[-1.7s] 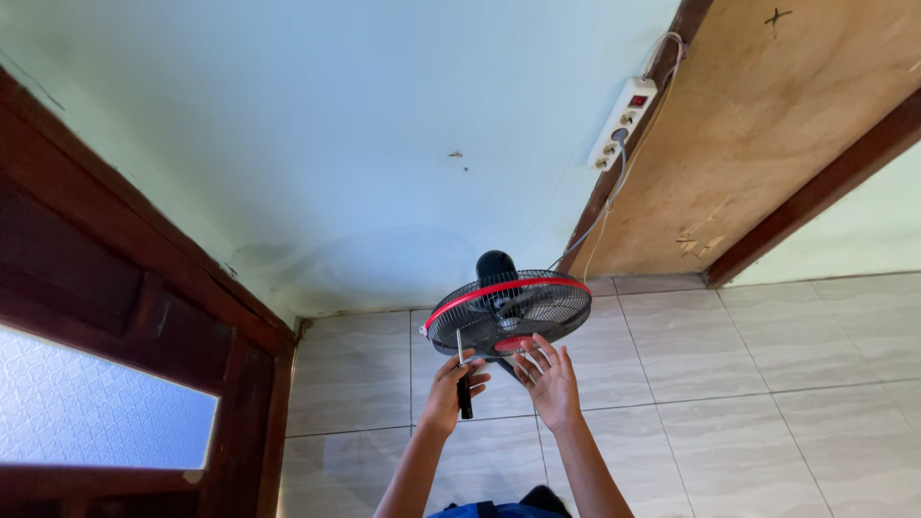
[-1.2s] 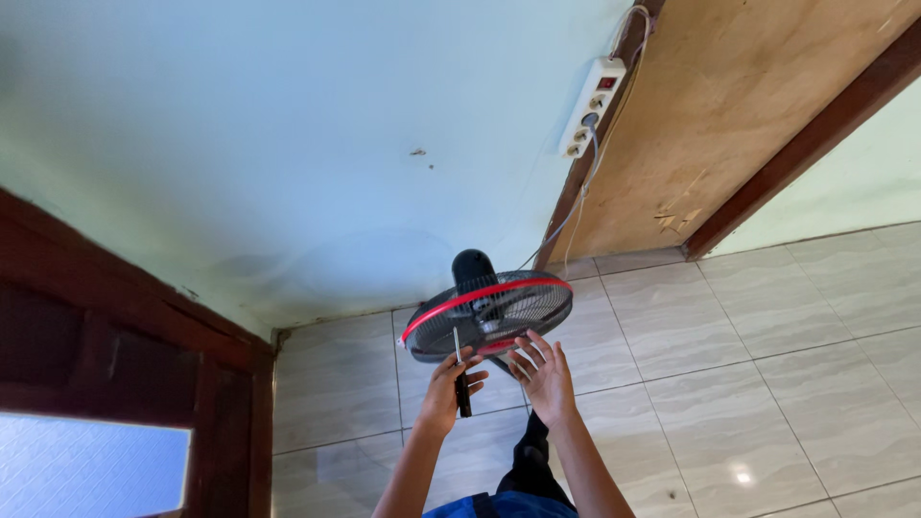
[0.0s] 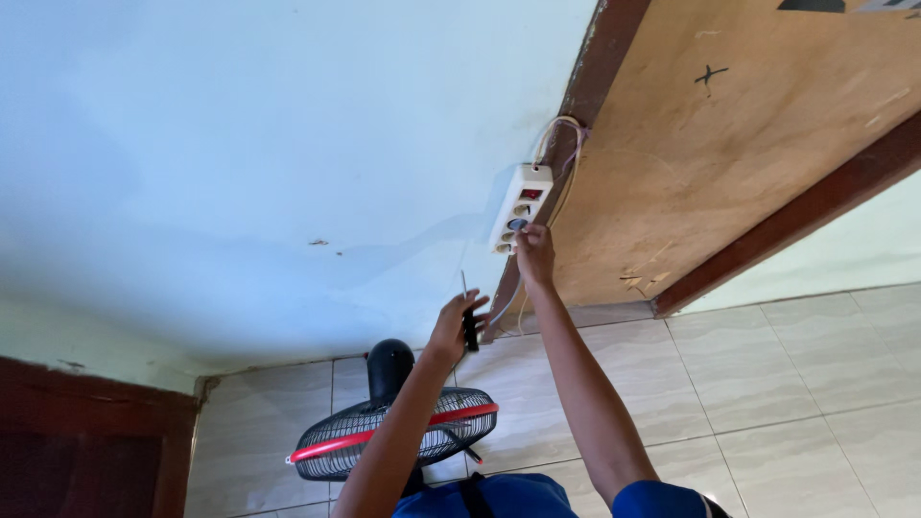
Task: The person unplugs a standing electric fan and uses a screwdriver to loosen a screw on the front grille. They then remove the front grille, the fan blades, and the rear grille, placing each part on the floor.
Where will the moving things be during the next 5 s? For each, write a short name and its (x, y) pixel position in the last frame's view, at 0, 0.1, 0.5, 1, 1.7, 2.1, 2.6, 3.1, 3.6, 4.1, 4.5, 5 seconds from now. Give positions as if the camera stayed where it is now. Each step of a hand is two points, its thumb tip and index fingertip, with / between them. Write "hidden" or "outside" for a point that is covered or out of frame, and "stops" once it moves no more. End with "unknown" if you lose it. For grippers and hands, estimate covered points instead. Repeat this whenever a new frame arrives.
black-handled screwdriver: (469, 319) (480, 300) (504, 274) (508, 272) (511, 283) (489, 300) (366, 360) (357, 400) (323, 423) (363, 467) outside outside
gray power plug with cord: (518, 226) (517, 229) (518, 235) (521, 238) (523, 258) (511, 292) (403, 353) (376, 388) (391, 420) (410, 460) hidden hidden
left hand: (470, 298)/(476, 294) (483, 274)/(488, 276) (498, 231)/(509, 247) (499, 235)/(513, 244) (506, 238)/(523, 255) (505, 305)/(506, 281) (381, 359)/(376, 345) (369, 399)/(365, 400) (332, 418)/(336, 416) (349, 450)/(368, 441) outside outside
right hand: (518, 231)/(526, 228) (518, 237)/(525, 235) (520, 243)/(521, 241) (522, 246)/(524, 245) (530, 272)/(531, 269) (520, 296)/(518, 294) (436, 354)/(432, 354) (392, 384)/(386, 383) (383, 406)/(379, 396) (368, 505)/(365, 476) outside outside

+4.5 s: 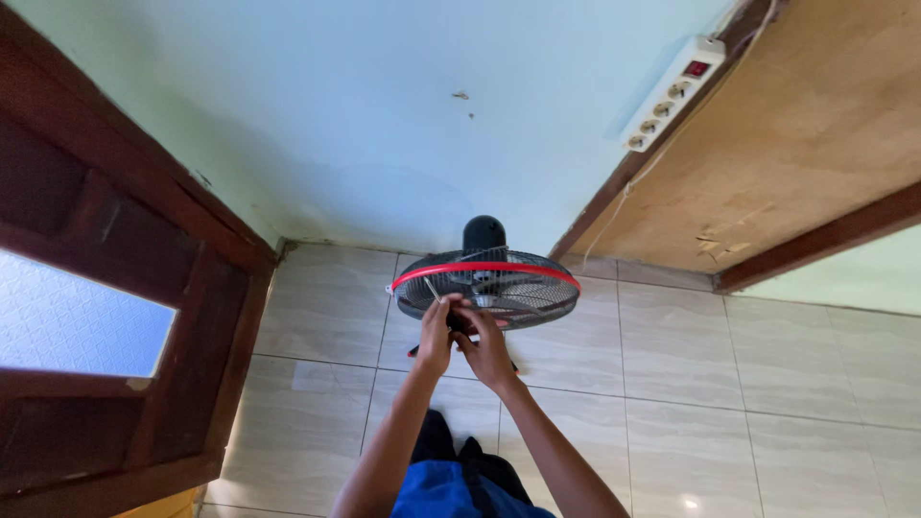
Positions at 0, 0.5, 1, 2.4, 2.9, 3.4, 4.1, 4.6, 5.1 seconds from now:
black-handled screwdriver: (450, 314) (430, 323) (420, 343) (408, 283) (414, 282) (422, 279) (409, 276) (406, 271) (408, 269)
left hand: (443, 295)/(458, 293) (414, 308)/(428, 306) (405, 327)/(412, 320) (398, 297)/(398, 291) (400, 295)/(400, 290) (403, 290)/(402, 285) stops
right hand: (454, 331)/(455, 303) (433, 337)/(431, 318) (425, 356)/(426, 352) (409, 287)/(414, 275) (417, 288)/(423, 275) (429, 284)/(431, 272) (416, 283)/(414, 271) (406, 277)/(411, 268) (413, 273)/(413, 261)

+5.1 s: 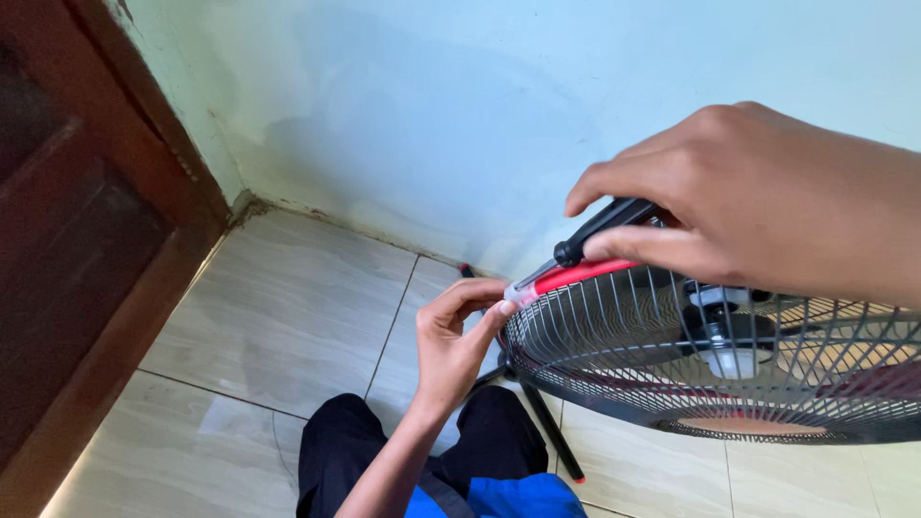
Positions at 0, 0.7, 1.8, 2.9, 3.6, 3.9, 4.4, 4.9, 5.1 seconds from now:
right hand: (605, 256)/(594, 223) (594, 238)/(593, 202) (601, 239)/(581, 187) (607, 237)/(595, 207) (597, 240)/(588, 199) (604, 230)/(624, 208) (599, 224)/(618, 194) (566, 244)/(591, 200) (606, 238)/(630, 223)

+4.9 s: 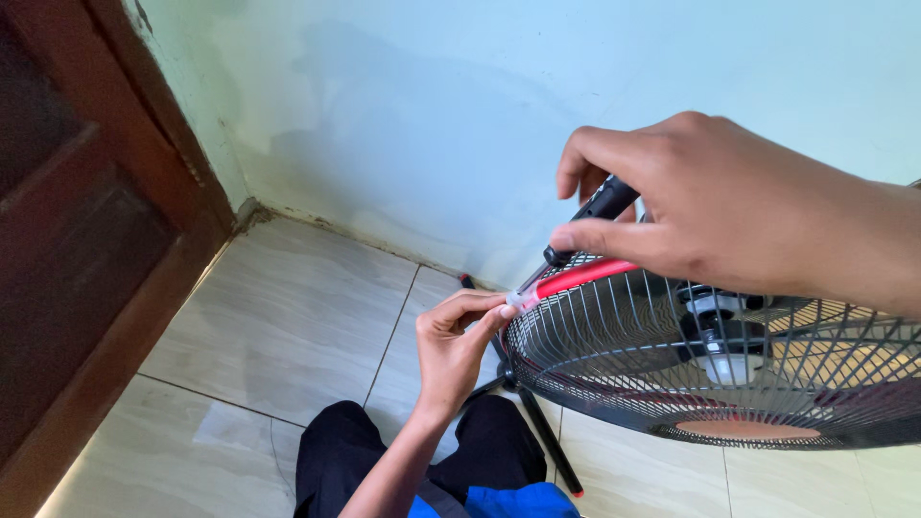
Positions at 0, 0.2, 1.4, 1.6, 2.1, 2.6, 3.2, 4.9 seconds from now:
black-handled screwdriver: (573, 235) (574, 235) (577, 237) (575, 237) (574, 242) (564, 233) (567, 232) (548, 225)
left hand: (508, 308)/(508, 300) (508, 308)/(509, 300) (511, 310)/(512, 299) (511, 309)/(512, 298) (523, 299)/(521, 281) (513, 296)/(512, 277) stops
right hand: (560, 244)/(585, 205) (597, 240)/(621, 228) (573, 238)/(588, 209) (574, 238)/(585, 198) (564, 239)/(583, 205) (565, 234)/(583, 198) (594, 226)/(589, 207) (552, 213)/(549, 189)

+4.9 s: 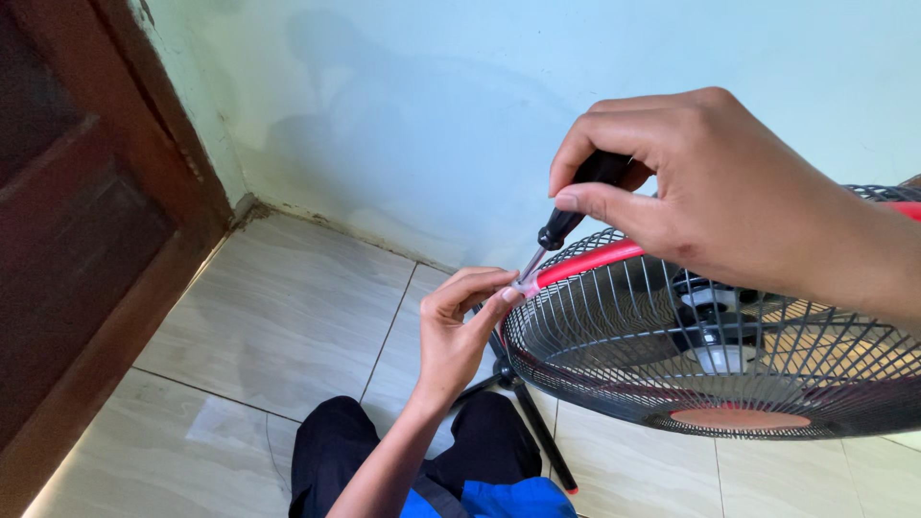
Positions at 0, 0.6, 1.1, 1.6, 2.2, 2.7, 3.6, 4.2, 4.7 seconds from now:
black-handled screwdriver: (564, 220) (558, 217) (553, 221) (557, 224) (564, 225) (573, 234) (576, 239) (636, 229) (605, 425)
left hand: (511, 294)/(515, 274) (509, 295)/(513, 275) (510, 297)/(512, 277) (509, 296)/(512, 278) (512, 299)/(514, 279) (515, 300)/(516, 280) (513, 300)/(513, 289) (508, 290)/(501, 254) (532, 305)/(550, 269)
right hand: (568, 208)/(567, 184) (569, 202)/(591, 177) (567, 216)/(580, 180) (568, 216)/(576, 176) (558, 228)/(572, 183) (573, 235)/(576, 178) (579, 238)/(603, 205) (607, 220)/(635, 176) (567, 368)/(591, 331)

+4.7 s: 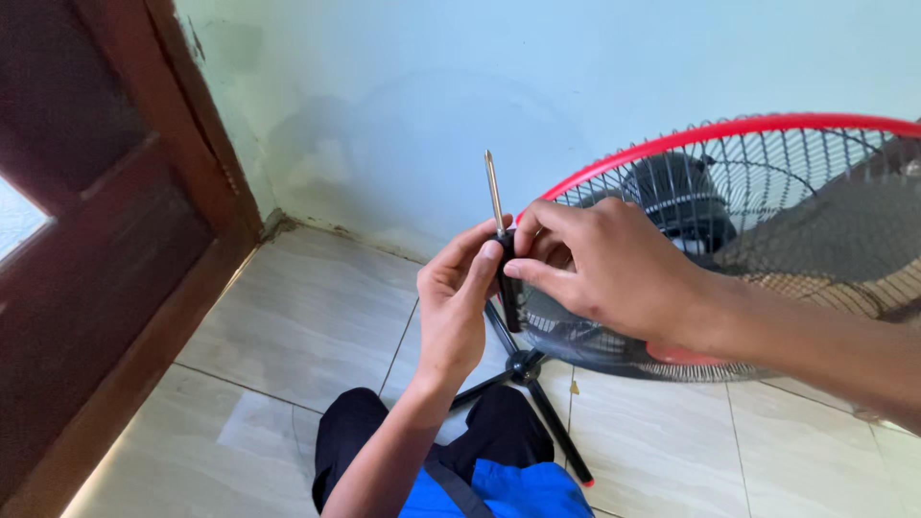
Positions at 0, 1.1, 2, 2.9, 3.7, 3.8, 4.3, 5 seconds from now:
black-handled screwdriver: (505, 253) (329, 384) (326, 405) stops
front fan grille with red hub: (712, 281) (712, 281) (712, 281) (623, 252) (622, 237) (622, 241) (616, 241) (610, 244)
left hand: (492, 246)/(504, 221) (326, 378)/(332, 366) (353, 305)/(359, 298) (660, 64)/(642, 58) (677, 50)/(663, 43) (682, 46)/(666, 43) (672, 41)/(650, 47) (676, 46)/(651, 47)
right hand: (514, 276)/(530, 253) (331, 384)/(333, 378) (364, 360)/(358, 339) (773, 85)/(765, 70) (772, 61)/(765, 66) (774, 59)/(768, 64) (767, 58)/(766, 65) (762, 68)/(756, 72)

